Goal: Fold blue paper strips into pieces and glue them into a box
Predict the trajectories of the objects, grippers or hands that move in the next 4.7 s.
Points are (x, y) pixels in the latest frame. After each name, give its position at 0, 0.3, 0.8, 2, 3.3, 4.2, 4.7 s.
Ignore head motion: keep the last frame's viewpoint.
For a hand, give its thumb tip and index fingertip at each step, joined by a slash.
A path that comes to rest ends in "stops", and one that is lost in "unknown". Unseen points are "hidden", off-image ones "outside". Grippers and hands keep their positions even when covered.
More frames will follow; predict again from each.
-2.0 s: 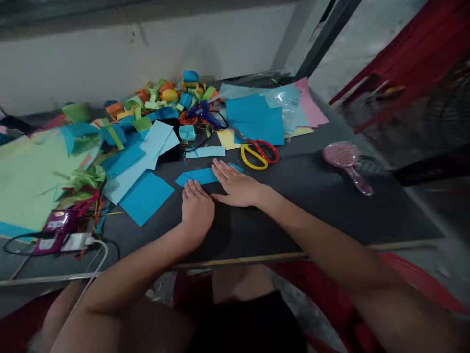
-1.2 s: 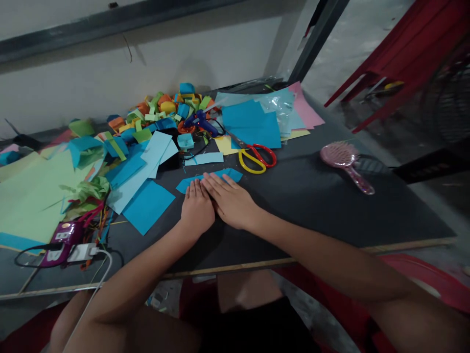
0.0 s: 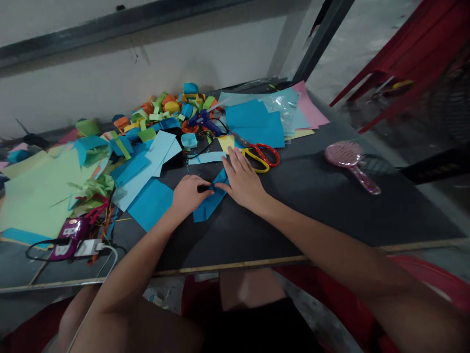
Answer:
folded blue paper strip with pointed ends: (214, 194) (210, 178) (214, 180) (219, 188) (217, 186) (233, 179) (228, 170)
left hand: (211, 191)/(209, 187) (205, 178)/(202, 181) (211, 181)/(206, 193) (217, 185)/(209, 193) (220, 185)/(211, 196) (210, 189)/(214, 181) (207, 181)/(209, 177)
right hand: (216, 180)/(220, 162) (222, 172)/(232, 181) (215, 174)/(225, 183) (226, 171)/(240, 186) (214, 180)/(214, 176) (240, 183)/(243, 174) (253, 167)/(257, 161)

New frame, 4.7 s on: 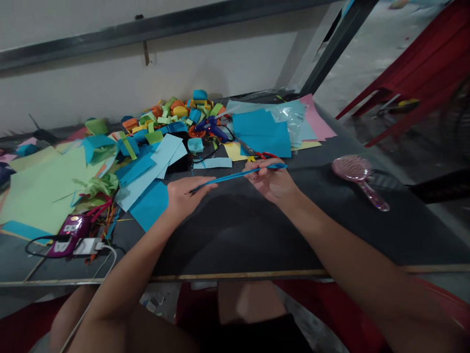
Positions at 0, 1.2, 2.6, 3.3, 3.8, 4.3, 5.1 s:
folded blue paper strip with pointed ends: (235, 176) (230, 168) (221, 183) (212, 192) (211, 192) (207, 180) (212, 183)
left hand: (213, 185)/(215, 181) (202, 174)/(205, 167) (214, 186)/(206, 162) (212, 175)/(206, 187) (218, 187)/(214, 183) (204, 177)/(202, 174) (208, 180)/(206, 179)
right hand: (261, 174)/(265, 169) (259, 168)/(260, 164) (228, 182)/(229, 182) (212, 195)/(228, 205) (212, 195)/(232, 202) (219, 190)/(214, 185) (223, 189)/(217, 188)

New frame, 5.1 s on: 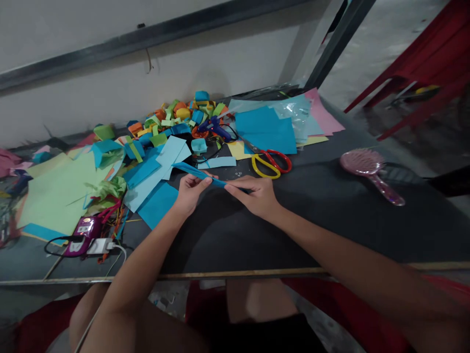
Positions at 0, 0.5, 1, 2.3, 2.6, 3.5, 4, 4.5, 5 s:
folded blue paper strip with pointed ends: (217, 182) (221, 192) (217, 193) (215, 188) (215, 186) (217, 204) (225, 210) (228, 220) (225, 218)
left hand: (212, 179)/(210, 178) (225, 182)/(223, 181) (222, 182)/(219, 182) (220, 181)/(216, 186) (221, 181)/(220, 186) (218, 189)/(220, 183) (215, 179)/(221, 169) (220, 179)/(220, 181) (228, 185)/(228, 183)
right hand: (228, 187)/(222, 187) (222, 191)/(232, 206) (220, 195)/(236, 208) (217, 196)/(232, 208) (217, 197)/(232, 209) (230, 174)/(223, 181) (227, 189)/(234, 197) (220, 197)/(231, 203) (224, 189)/(230, 197)

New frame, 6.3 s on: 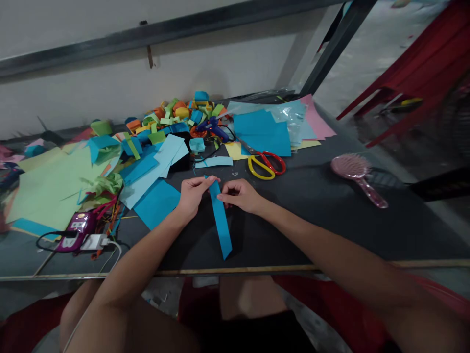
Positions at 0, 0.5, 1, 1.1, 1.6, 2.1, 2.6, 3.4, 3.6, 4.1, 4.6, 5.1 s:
folded blue paper strip with pointed ends: (220, 218) (219, 217) (218, 217) (219, 216) (222, 217) (226, 207) (220, 206) (214, 198) (214, 195) (213, 188) (209, 186) (209, 163)
left hand: (216, 177)/(214, 186) (215, 177)/(214, 181) (208, 172)/(210, 179) (212, 175)/(213, 178) (216, 177)/(212, 191) (207, 173)/(212, 181) (219, 179)/(216, 186) (217, 179)/(214, 187) (214, 174)/(215, 182) (214, 175)/(211, 182) (202, 169)/(199, 172) (219, 179)/(216, 183)
right hand: (214, 201)/(225, 200) (214, 200)/(225, 201) (213, 202)/(225, 202) (215, 202)/(226, 201) (215, 202)/(226, 201) (220, 192)/(230, 195) (216, 188)/(227, 194) (215, 195)/(224, 200) (214, 198)/(222, 201) (216, 203)/(222, 206) (216, 205)/(219, 204) (215, 193)/(215, 190)

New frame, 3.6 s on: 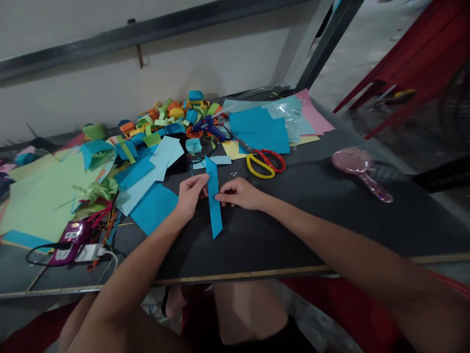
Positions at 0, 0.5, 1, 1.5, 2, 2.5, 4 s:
folded blue paper strip with pointed ends: (214, 197) (213, 190) (208, 188) (207, 164) (199, 159) (200, 166) (200, 182)
left hand: (213, 176)/(214, 184) (213, 177)/(210, 183) (200, 170)/(197, 174) (218, 180)/(215, 184) (215, 178)/(216, 180) (221, 185)/(217, 187) unknown
right hand: (214, 200)/(222, 203) (216, 206)/(222, 208) (216, 208)/(219, 206) (214, 195)/(215, 192) (213, 199)/(214, 200) (218, 188)/(218, 203) (214, 204)/(224, 214)

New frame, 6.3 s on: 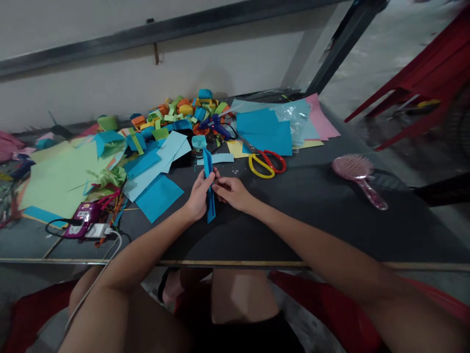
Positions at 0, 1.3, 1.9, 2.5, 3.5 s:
folded blue paper strip with pointed ends: (210, 187) (220, 177) (222, 179) (223, 176) (217, 186)
left hand: (214, 172)/(216, 171) (218, 180)/(212, 167) (226, 186)/(220, 182) (216, 179)/(216, 173) (209, 184)/(212, 181)
right hand: (210, 187)/(216, 193) (223, 173)/(225, 180) (223, 173)/(227, 180) (224, 172)/(228, 179) (224, 185)/(213, 181)

